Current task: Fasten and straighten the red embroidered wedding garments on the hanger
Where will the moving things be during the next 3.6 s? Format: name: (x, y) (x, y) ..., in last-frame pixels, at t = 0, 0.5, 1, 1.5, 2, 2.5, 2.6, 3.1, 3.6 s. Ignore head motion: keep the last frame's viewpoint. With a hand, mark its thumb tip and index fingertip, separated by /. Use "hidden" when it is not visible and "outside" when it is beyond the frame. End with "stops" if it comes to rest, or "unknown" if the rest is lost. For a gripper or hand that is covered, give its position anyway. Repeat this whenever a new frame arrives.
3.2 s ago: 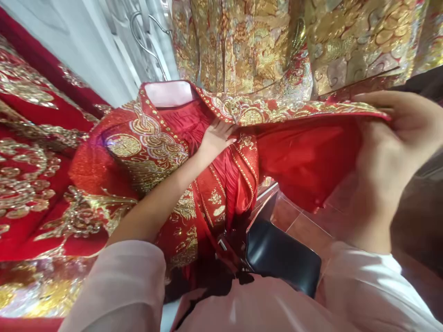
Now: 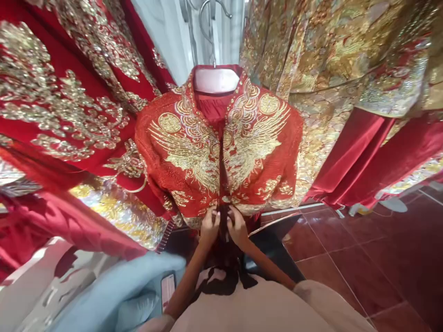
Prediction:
left hand: (218, 213)/(218, 209) (198, 216)/(203, 218) (194, 242)/(194, 240) (210, 259)/(209, 247) (223, 235)/(222, 229) (223, 231)/(220, 221) (225, 232)/(221, 222) stops
right hand: (231, 219)/(231, 208) (256, 215)/(257, 214) (256, 244)/(257, 239) (232, 250)/(238, 246) (227, 246)/(234, 242) (227, 244)/(233, 238) (228, 243)/(234, 239) (228, 242)/(235, 239) (226, 238)/(234, 236)

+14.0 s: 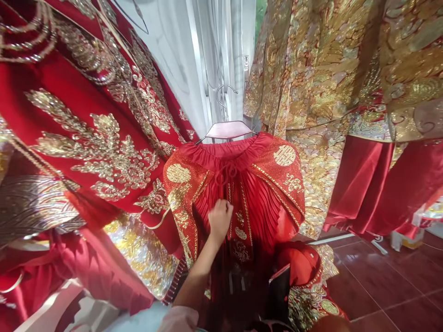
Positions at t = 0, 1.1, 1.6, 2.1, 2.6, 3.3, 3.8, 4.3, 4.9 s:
red pleated embroidered skirt: (235, 207) (239, 204) (238, 211) (235, 212) (233, 211) (234, 210) (235, 213) stops
left hand: (226, 206)/(227, 209) (233, 188)/(231, 176) (224, 194)/(228, 188) (220, 196)/(225, 194) (221, 197)/(222, 196) (218, 201)/(217, 202) (216, 202)/(216, 204) (216, 202)/(216, 206) (208, 185)/(207, 187)

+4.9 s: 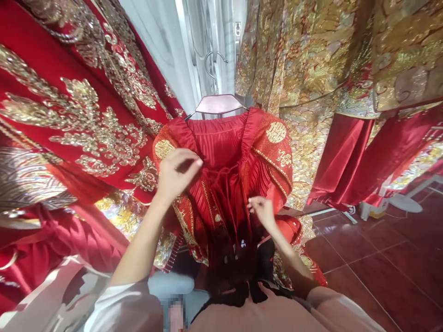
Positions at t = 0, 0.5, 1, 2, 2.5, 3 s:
red pleated embroidered skirt: (225, 189) (225, 190) (231, 186) (224, 203) (237, 205) (232, 193)
left hand: (199, 159)/(199, 162) (179, 151)/(180, 147) (161, 125)/(147, 135) (171, 170)/(161, 173) unknown
right hand: (249, 197)/(251, 204) (261, 143)/(260, 135) (279, 111)/(282, 111) (284, 128)/(278, 134) (290, 112)/(290, 127) (287, 109)/(292, 121)

